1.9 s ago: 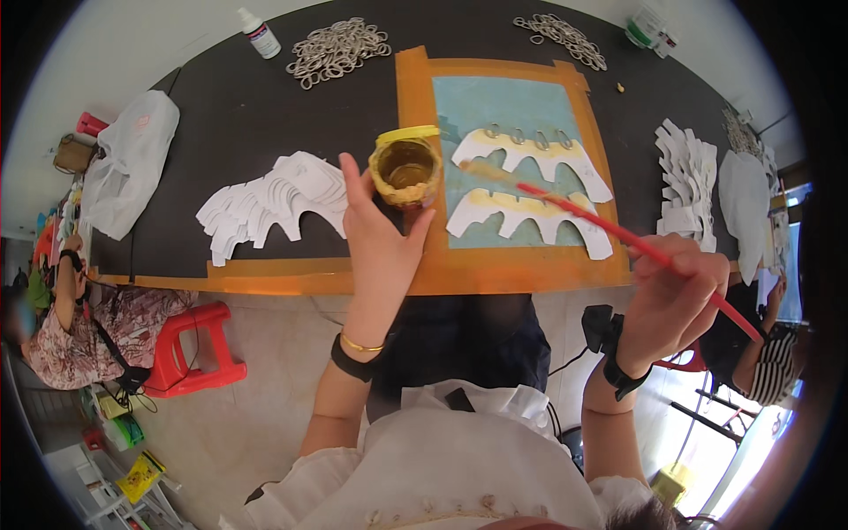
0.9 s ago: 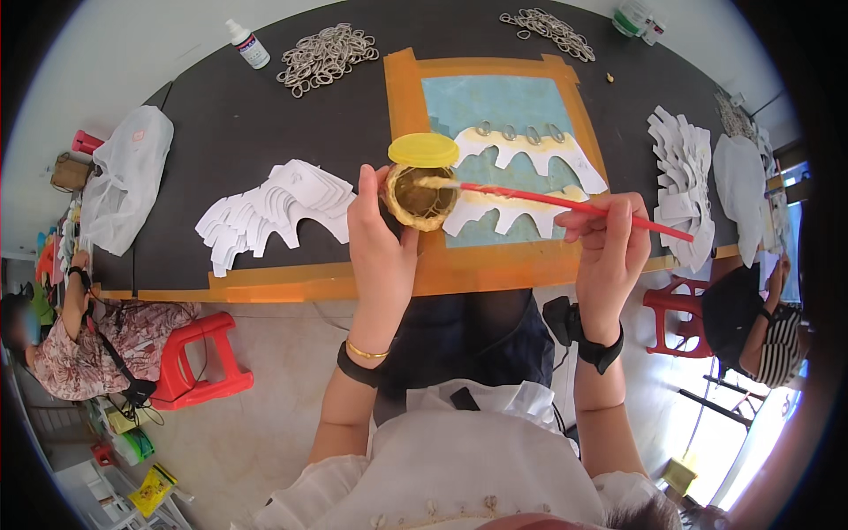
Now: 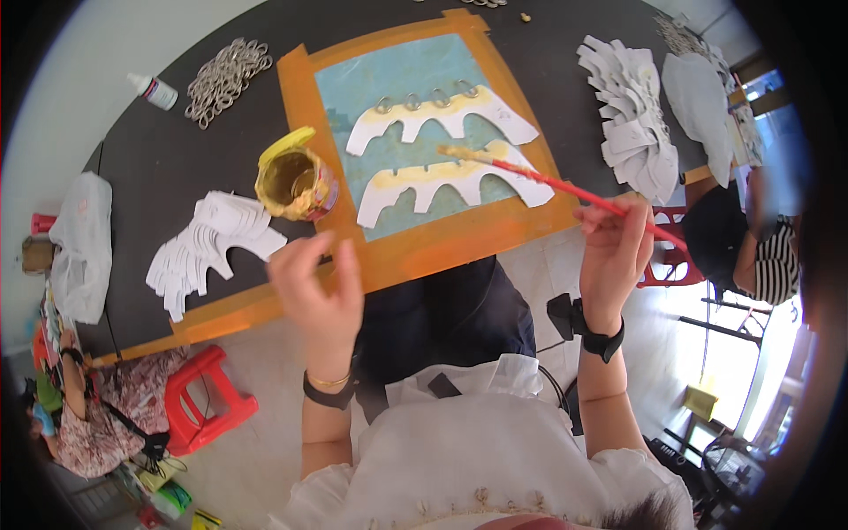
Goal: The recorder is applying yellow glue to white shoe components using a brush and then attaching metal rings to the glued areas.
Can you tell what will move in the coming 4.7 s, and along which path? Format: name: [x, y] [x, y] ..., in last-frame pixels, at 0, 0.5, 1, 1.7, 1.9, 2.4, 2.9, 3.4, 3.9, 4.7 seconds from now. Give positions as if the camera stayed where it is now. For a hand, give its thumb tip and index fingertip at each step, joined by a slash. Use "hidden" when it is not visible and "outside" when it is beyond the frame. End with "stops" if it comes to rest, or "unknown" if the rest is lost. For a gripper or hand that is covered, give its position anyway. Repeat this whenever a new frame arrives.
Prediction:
yellow jar lid: [285, 144] [285, 144] [285, 144] [285, 144] [285, 144] [285, 144] [285, 144] [285, 144] [285, 144] [255, 172]
red glue brush: [570, 189] [555, 214] [528, 236] [527, 223] [514, 228] [518, 257] [533, 250] [603, 195] [472, 158] [346, 107]
left hand: [346, 246]/[322, 234] [439, 244]/[424, 210] [434, 243]/[426, 211] [435, 242]/[424, 212] [433, 240]/[426, 212] [427, 244]/[425, 211] [447, 248]/[441, 204] [471, 250]/[462, 199] [352, 270]/[335, 238] [285, 228]/[277, 151]
right hand: [641, 210]/[613, 204] [607, 230]/[587, 225] [556, 260]/[555, 253] [563, 244]/[553, 237] [550, 249]/[540, 244] [540, 279]/[536, 278] [558, 271]/[553, 269] [653, 229]/[633, 219] [514, 157]/[495, 161] [324, 203]/[331, 128]

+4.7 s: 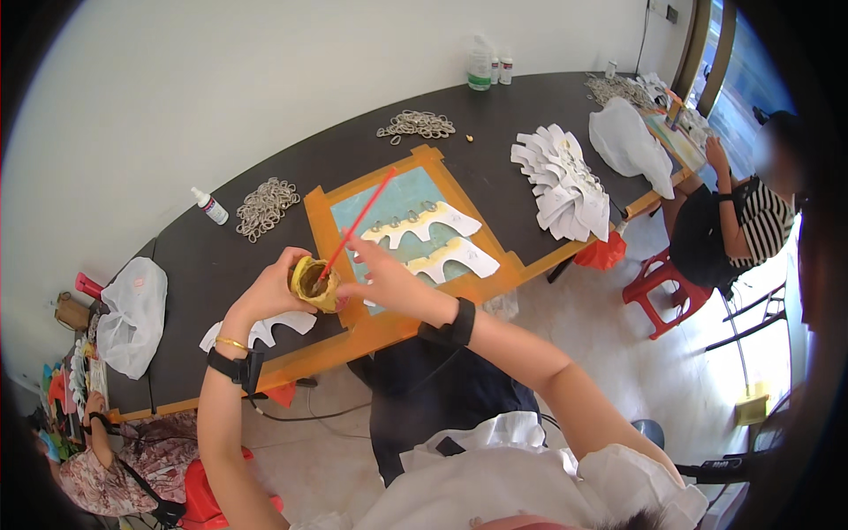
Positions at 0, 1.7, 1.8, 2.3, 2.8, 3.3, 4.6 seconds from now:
glue jar: [315, 284] [392, 332] [392, 331] [413, 340] [384, 284] [436, 257] [488, 150]
yellow jar lid: [295, 272] [350, 332] [350, 332] [347, 336] [365, 274] [436, 230] [484, 127]
red glue brush: [352, 229] [376, 246] [375, 244] [391, 256] [415, 204] [494, 188] [528, 116]
left hand: [316, 311]/[310, 259] [339, 367]/[358, 320] [341, 366]/[360, 320] [337, 358]/[368, 336] [394, 302]/[342, 278] [414, 323]/[376, 261] [286, 284]/[293, 272]
right hand: [342, 288]/[344, 241] [412, 366]/[369, 296] [415, 365]/[371, 297] [439, 369]/[382, 313] [381, 312]/[369, 250] [435, 279]/[439, 220] [504, 206]/[495, 188]

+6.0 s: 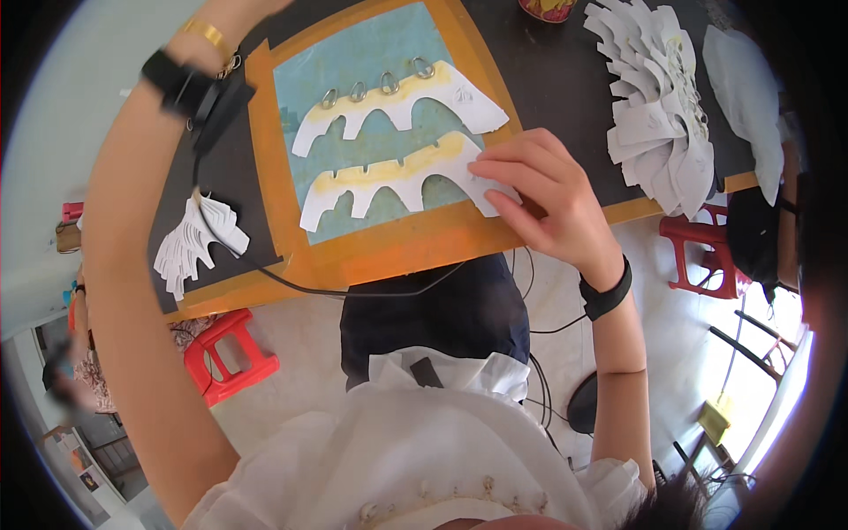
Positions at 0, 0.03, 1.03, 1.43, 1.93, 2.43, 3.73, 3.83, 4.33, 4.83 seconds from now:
oval metal ring: hidden hidden hidden hidden hidden outside [398, 159] stops
left hand: outside outside [427, 142]/[438, 131] [424, 141]/[435, 130] outside outside [405, 156]/[401, 143] [404, 155]/[403, 138] [401, 169]/[401, 144] [299, 72]/[296, 62]
right hand: [496, 191]/[487, 170] [493, 194]/[485, 175] [486, 198]/[482, 189] [492, 195]/[481, 180] [492, 203]/[478, 183] [490, 208]/[479, 193] [431, 236]/[416, 217] [431, 238]/[416, 219] [432, 237]/[414, 217] [440, 232]/[422, 219]

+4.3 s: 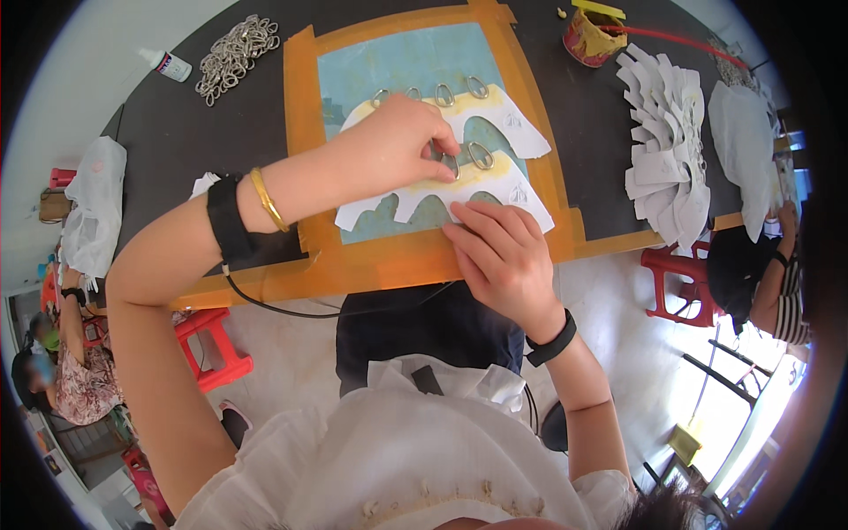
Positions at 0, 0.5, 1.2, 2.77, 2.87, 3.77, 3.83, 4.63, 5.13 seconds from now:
oval metal ring: hidden hidden [241, 69] [418, 167] stops
oval metal ring: hidden hidden hidden hidden hidden hidden hidden [217, 59] [384, 164]
left hand: [447, 179]/[448, 156] [361, 64]/[355, 55] [240, 74]/[230, 68] [418, 159]/[420, 149] [417, 164]/[423, 151] [415, 165]/[425, 151] [401, 140]/[410, 128] [229, 58]/[224, 57] [390, 154]/[390, 153]
right hand: [468, 248]/[457, 227] [476, 244]/[464, 229] [452, 257]/[437, 239] unknown

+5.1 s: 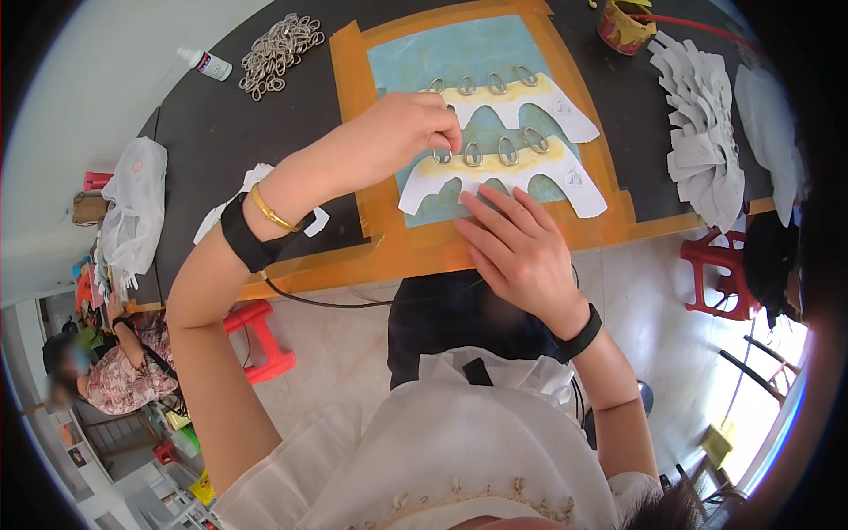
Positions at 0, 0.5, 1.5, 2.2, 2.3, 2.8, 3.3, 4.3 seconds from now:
glue jar: [625, 26] [625, 26] [625, 26] [625, 26] [629, 24] [647, 23] [474, 251] [417, 334]
yellow jar lid: [635, 3] [635, 3] [635, 3] [635, 3] [628, 0] outside [467, 220] [407, 322]
red glue brush: [692, 25] [692, 25] [692, 25] [692, 25] [697, 28] [721, 50] [659, 356] [608, 386]
left hand: [449, 141]/[448, 141] [452, 159]/[452, 154] [440, 159]/[444, 144] [626, 65]/outside [637, 63]/outside [644, 46]/outside [478, 265]/[440, 162] [445, 340]/[360, 276]
right hand: [482, 247]/[473, 226] [482, 250]/[473, 228] [480, 243]/[472, 221] [703, 44]/[697, 39] [688, 26]/[682, 21] [731, 53]/[721, 44] [641, 406]/[659, 389] outside/[609, 503]

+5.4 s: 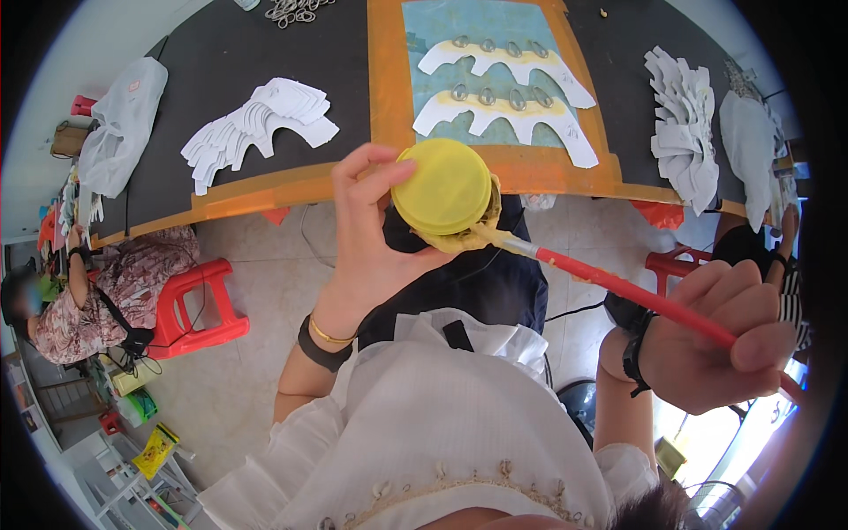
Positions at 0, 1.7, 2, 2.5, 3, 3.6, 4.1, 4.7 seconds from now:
glue jar: [450, 212] [442, 173] [344, 108] stops
yellow jar lid: [441, 185] [432, 138] [320, 87] stops
red glue brush: [636, 295] [610, 144] [630, 170] [591, 171] [595, 171] [602, 178] [582, 182] [655, 176]
left hand: [462, 246]/[406, 162] [459, 213]/[403, 128] [369, 135]/[305, 91] [473, 182]/[474, 155] [478, 167]/[477, 133] [479, 166]/[477, 134] [478, 167]/[476, 133] [476, 164]/[471, 137]
right hand: [762, 395]/[720, 359] [673, 165]/[656, 159] [682, 191]/[658, 176] [615, 180]/[602, 171] [614, 174]/[604, 168] [609, 185]/[601, 180] [600, 186]/[591, 180] [710, 218]/[687, 197]

